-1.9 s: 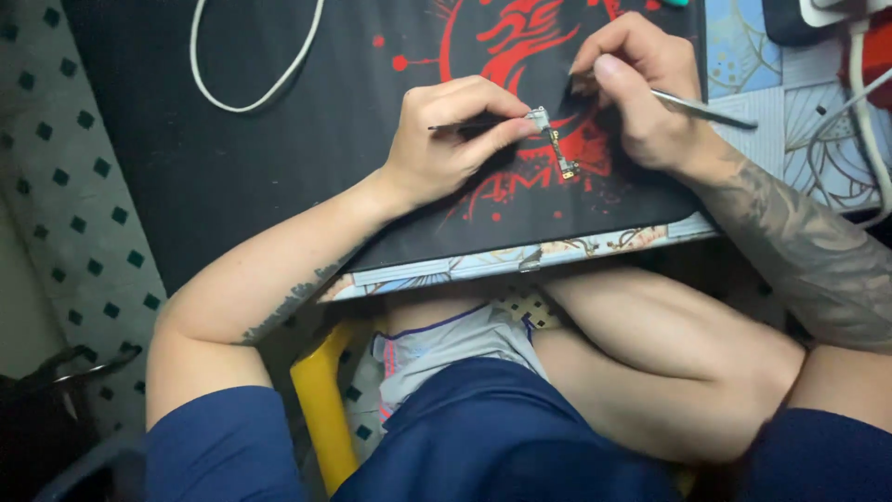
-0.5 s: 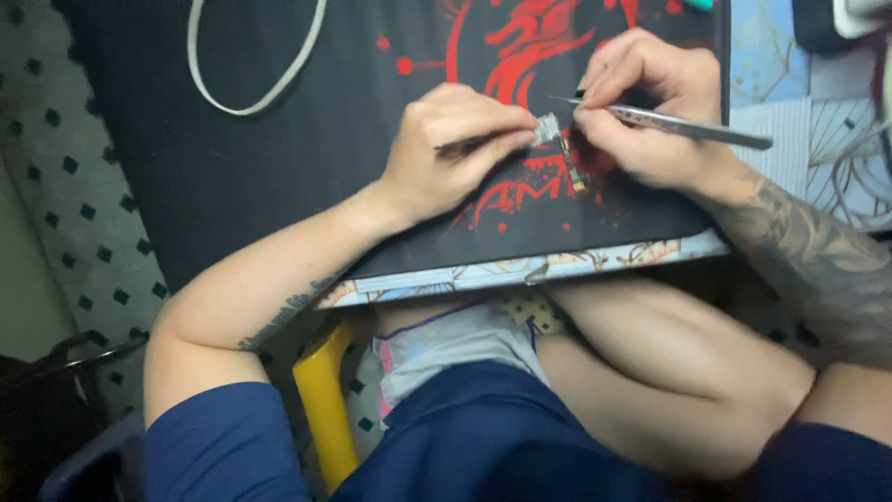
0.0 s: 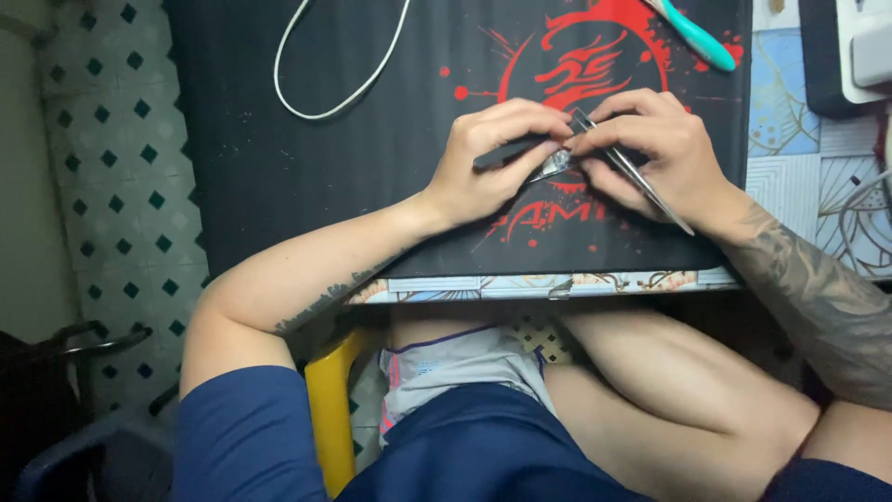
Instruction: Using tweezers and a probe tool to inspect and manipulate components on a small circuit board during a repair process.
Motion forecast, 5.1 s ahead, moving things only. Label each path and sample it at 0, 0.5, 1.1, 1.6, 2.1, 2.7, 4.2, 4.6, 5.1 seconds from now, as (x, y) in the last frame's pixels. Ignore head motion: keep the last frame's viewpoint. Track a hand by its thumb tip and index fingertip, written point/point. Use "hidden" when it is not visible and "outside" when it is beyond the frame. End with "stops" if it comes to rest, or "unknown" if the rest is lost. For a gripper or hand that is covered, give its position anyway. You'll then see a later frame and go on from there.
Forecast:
small circuit board: (557, 163) (575, 161) (570, 170) stops
silver metal tweezers: (634, 173) (644, 169) (682, 161) (677, 168) (690, 155) (673, 168) (683, 163) (676, 174) (686, 163)
left hand: (561, 140)/(567, 132) (569, 157)/(573, 148) (560, 146)/(568, 145) (556, 153)/(567, 162) stops
right hand: (585, 159)/(576, 147) (604, 148)/(590, 144) (627, 132)/(617, 122) (613, 159)/(634, 168) (630, 138)/(644, 149) (615, 155)/(632, 165) (620, 150)/(630, 160) (616, 155)/(630, 169) (623, 152)/(635, 165)

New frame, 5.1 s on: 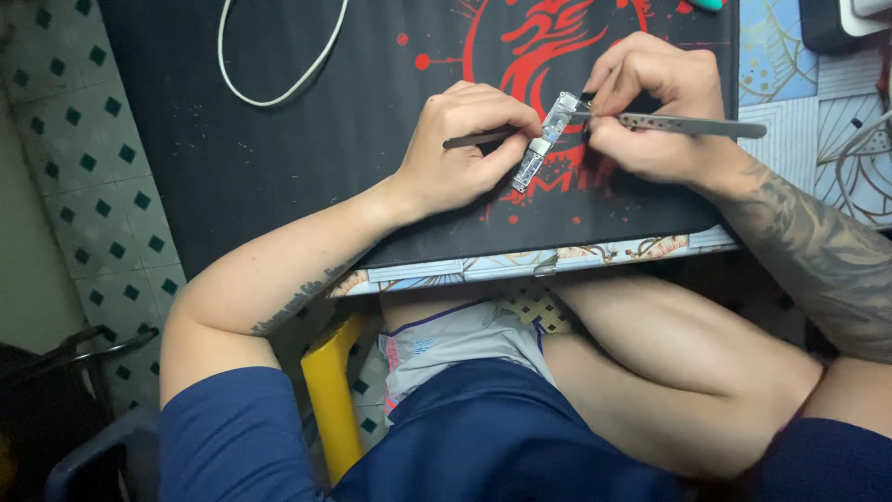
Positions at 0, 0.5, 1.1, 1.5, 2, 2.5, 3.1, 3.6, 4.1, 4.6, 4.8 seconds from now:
silver metal tweezers: (666, 123) (661, 129) (643, 157) (626, 179) (636, 172) (631, 174) (624, 183) (619, 184) (633, 182) (620, 184) (621, 183)
right hand: (599, 116)/(612, 130) (597, 120)/(611, 131) (588, 129)/(602, 143) (572, 142)/(593, 157) (580, 134)/(598, 152) (578, 141)/(591, 154) (577, 136)/(600, 156) (563, 145)/(596, 159) (575, 138)/(599, 154) (567, 141)/(600, 159) (566, 139)/(597, 158)

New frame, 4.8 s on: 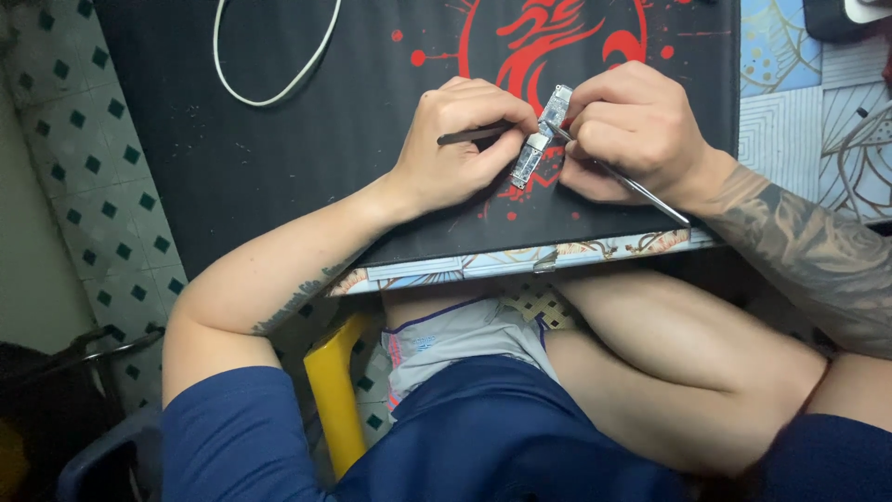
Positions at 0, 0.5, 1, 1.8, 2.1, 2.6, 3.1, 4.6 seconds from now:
silver metal tweezers: (620, 177) (622, 177) (619, 176) (624, 173) (619, 174) (625, 175) (623, 174) (597, 99)
thin black probe tool: (482, 134) (481, 132) (481, 134) (482, 134) (484, 134) (481, 133) (482, 133) (450, 119)
left hand: (517, 122)/(531, 134) (517, 122)/(529, 135) (519, 122)/(529, 136) (517, 122)/(531, 134) (515, 123)/(530, 134) (517, 121)/(529, 135) (518, 121)/(532, 136) (499, 124)/(491, 124)
right hand: (564, 133)/(596, 152) (571, 131)/(599, 150) (562, 135)/(599, 151) (570, 129)/(600, 147) (570, 131)/(595, 147) (569, 128)/(601, 148) (559, 139)/(594, 149) (565, 70)/(578, 79)

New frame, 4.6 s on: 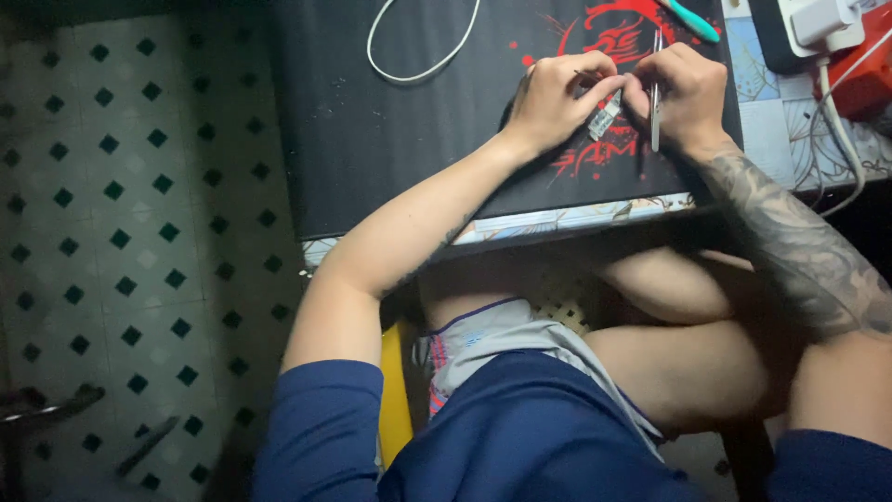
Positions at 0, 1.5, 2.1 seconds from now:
small circuit board: (606, 114) (588, 104) (588, 104)
silver metal tweezers: (655, 92) (617, 25) (605, 45)
thin black probe tool: (580, 81) hidden (530, 33)
left hand: (623, 79)/(610, 84) (596, 26)/(599, 19) (576, 25)/(569, 27)
right hand: (631, 74)/(642, 79) (579, 1)/(588, 9) (574, 31)/(585, 35)

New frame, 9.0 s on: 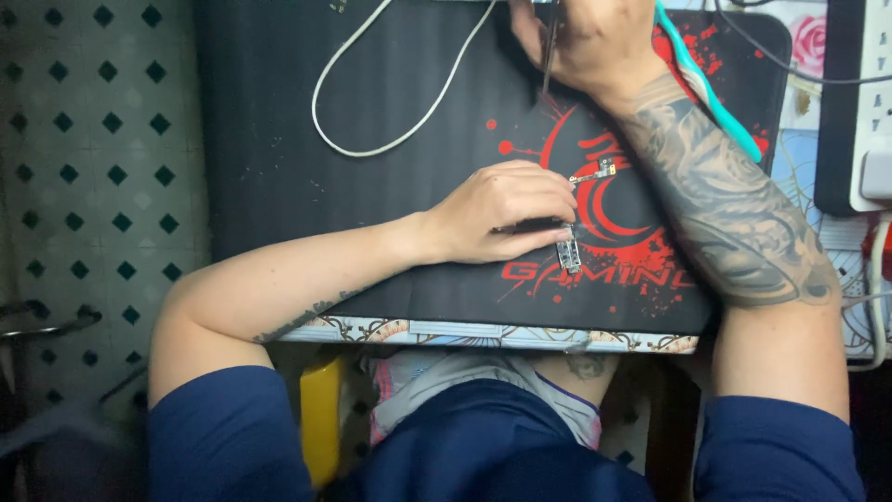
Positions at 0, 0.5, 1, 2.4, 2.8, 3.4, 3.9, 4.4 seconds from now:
silver metal tweezers: hidden hidden hidden (647, 179) (622, 194) (622, 204) (636, 194) (626, 193)
thin black probe tool: (532, 226) (530, 221) (531, 207) (526, 175) (512, 166) (514, 179) (506, 165) (510, 175)
left hand: (572, 235)/(570, 224) (571, 229)/(570, 223) (570, 226)/(562, 221) (567, 179)/(568, 172) (554, 168)/(560, 159) (560, 179)/(564, 173) (553, 162)/(552, 163) (557, 174)/(554, 171)

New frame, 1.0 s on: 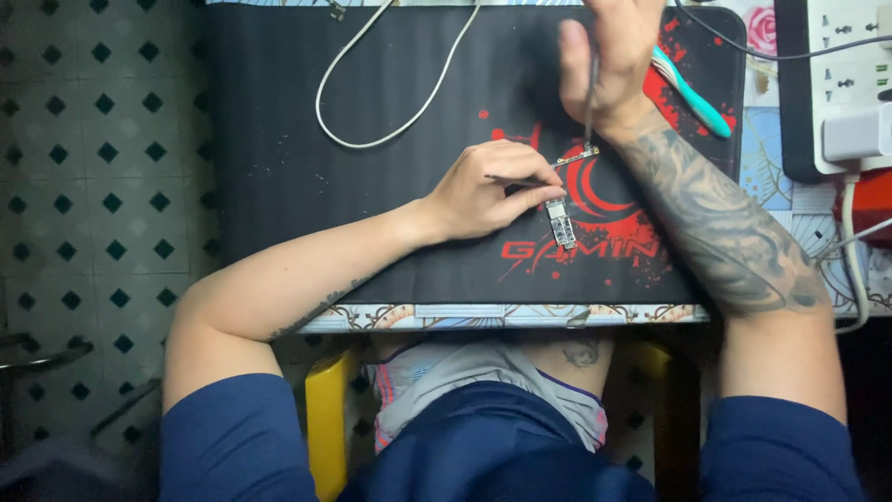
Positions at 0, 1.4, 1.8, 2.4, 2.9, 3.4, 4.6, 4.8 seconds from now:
small circuit board: (556, 206) (562, 194) (563, 194) (567, 199) stops
silver metal tweezers: hidden (627, 152) (606, 167) (607, 177) (619, 166) (610, 167) (647, 148) (659, 154)
thin black probe tool: (524, 180) (517, 152) (504, 143) (507, 156) (499, 144) (503, 153) (511, 173) (514, 177)
left hand: (561, 194)/(554, 192) (555, 152)/(556, 146) (543, 143)/(547, 134) (549, 153)/(552, 148) (542, 138)/(540, 140) (546, 150)/(543, 147) (560, 173)/(554, 169) (561, 178)/(553, 175)

